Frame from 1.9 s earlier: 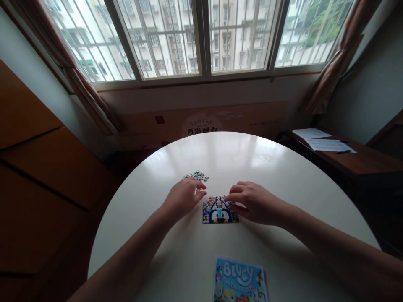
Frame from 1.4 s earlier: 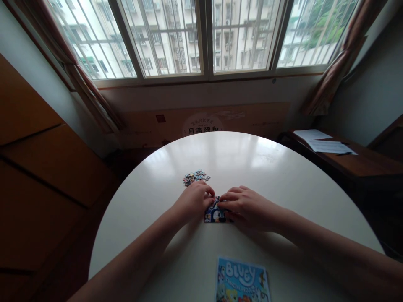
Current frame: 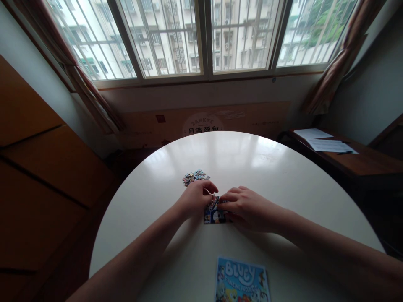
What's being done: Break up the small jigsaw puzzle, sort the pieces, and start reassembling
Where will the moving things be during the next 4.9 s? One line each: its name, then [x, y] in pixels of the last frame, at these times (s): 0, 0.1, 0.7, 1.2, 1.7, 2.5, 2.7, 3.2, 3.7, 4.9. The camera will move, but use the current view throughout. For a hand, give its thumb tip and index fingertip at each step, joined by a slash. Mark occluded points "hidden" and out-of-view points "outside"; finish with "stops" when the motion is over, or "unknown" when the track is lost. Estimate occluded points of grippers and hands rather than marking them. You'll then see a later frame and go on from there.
orange patterned jigsaw piece: hidden hidden hidden [211, 197] [207, 188] [200, 188] stops
multicolored jigsaw piece: hidden hidden hidden hidden [218, 198] [218, 198] [220, 198] [220, 199] [192, 179] hidden
left hand: [210, 197]/[217, 195] [209, 196]/[217, 193] [214, 197]/[216, 191] [213, 196]/[213, 193] [204, 188]/[206, 188] [207, 188]/[209, 187] [217, 196]/[217, 197] [219, 196]/[220, 198] [191, 178]/[190, 180] [221, 199]/[223, 197]
right hand: [228, 215]/[216, 212] [228, 215]/[215, 212] [229, 215]/[214, 211] [228, 214]/[215, 212] [228, 215]/[216, 211] [228, 215]/[218, 210] [229, 215]/[219, 211] [230, 217]/[221, 212] [229, 219]/[221, 214] [234, 218]/[226, 215]

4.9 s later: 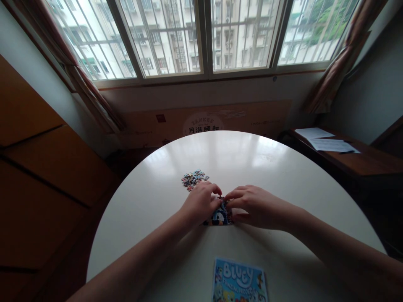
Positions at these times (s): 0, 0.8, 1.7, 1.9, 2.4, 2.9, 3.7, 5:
small Bluey jigsaw puzzle: [219, 215] [215, 216] [214, 216] [211, 216] [213, 218] [210, 213] [227, 208] [219, 210]
tan patterned jigsaw piece: hidden hidden [223, 199] [223, 199] [221, 199] [190, 178] hidden hidden
left hand: [220, 200]/[222, 197] [218, 196]/[221, 195] [187, 178]/[187, 178] [190, 176]/[190, 177] [217, 198]/[221, 198] [190, 176]/[189, 178] [216, 199]/[217, 200] [213, 194]/[214, 194]
right hand: [233, 219]/[225, 216] [233, 219]/[226, 219] [233, 220]/[227, 217] [230, 219]/[224, 216] [230, 218]/[224, 216] [230, 217]/[225, 216] [233, 203]/[227, 202] [224, 210]/[217, 211]

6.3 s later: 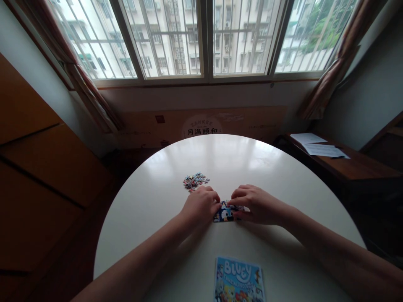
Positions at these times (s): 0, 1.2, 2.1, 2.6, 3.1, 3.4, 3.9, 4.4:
small Bluey jigsaw puzzle: [227, 212] [225, 215] [218, 214] [216, 215] [216, 215] [215, 215] [221, 214] [222, 213]
left hand: [220, 205]/[220, 204] [192, 184]/[193, 185] [217, 204]/[218, 203] [216, 202]/[219, 199] [195, 182]/[195, 182] [191, 182]/[193, 182] [221, 203]/[220, 201] [220, 204]/[223, 202]
right hand: [235, 214]/[227, 209] [237, 223]/[227, 215] [227, 221]/[216, 221] [227, 221]/[218, 223] [226, 222]/[220, 222] [226, 221]/[221, 221] [236, 218]/[230, 217] [233, 219]/[227, 219]

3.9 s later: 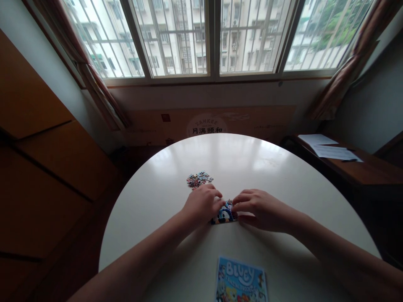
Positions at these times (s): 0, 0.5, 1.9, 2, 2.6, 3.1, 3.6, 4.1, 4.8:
small Bluey jigsaw puzzle: [224, 213] [225, 213] [224, 213] [224, 213] [224, 213] [218, 214] [227, 205] stops
multicolored jigsaw piece: hidden hidden hidden hidden [228, 203] [223, 193] [204, 180] hidden hidden
left hand: [224, 202]/[223, 200] [223, 203]/[226, 202] [225, 200]/[227, 201] [225, 201]/[227, 202] [226, 200]/[229, 200] [220, 192]/[223, 192] [203, 181]/[204, 182] [217, 196]/[220, 198] [214, 194]/[217, 193]
right hand: [239, 218]/[233, 217] [236, 219]/[230, 218] [233, 216]/[230, 217] [233, 216]/[231, 218] [233, 216]/[234, 219] [234, 216]/[232, 220] [245, 213]/[241, 215] [231, 212]/[220, 209] [230, 212]/[218, 210]

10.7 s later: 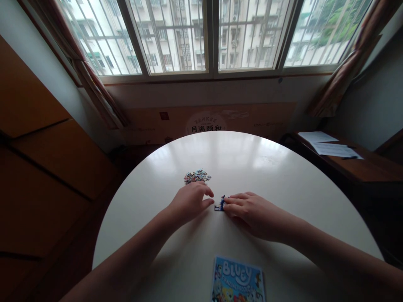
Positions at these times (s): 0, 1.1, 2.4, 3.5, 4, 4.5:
left hand: [212, 200]/[213, 198] [215, 207]/[219, 206] [203, 182]/[201, 186] [215, 202]/[218, 203] [216, 201]/[220, 197] [216, 200]/[220, 198]
right hand: [231, 216]/[221, 215] [232, 216]/[221, 215] [232, 217]/[222, 216] [229, 223]/[220, 227] stops

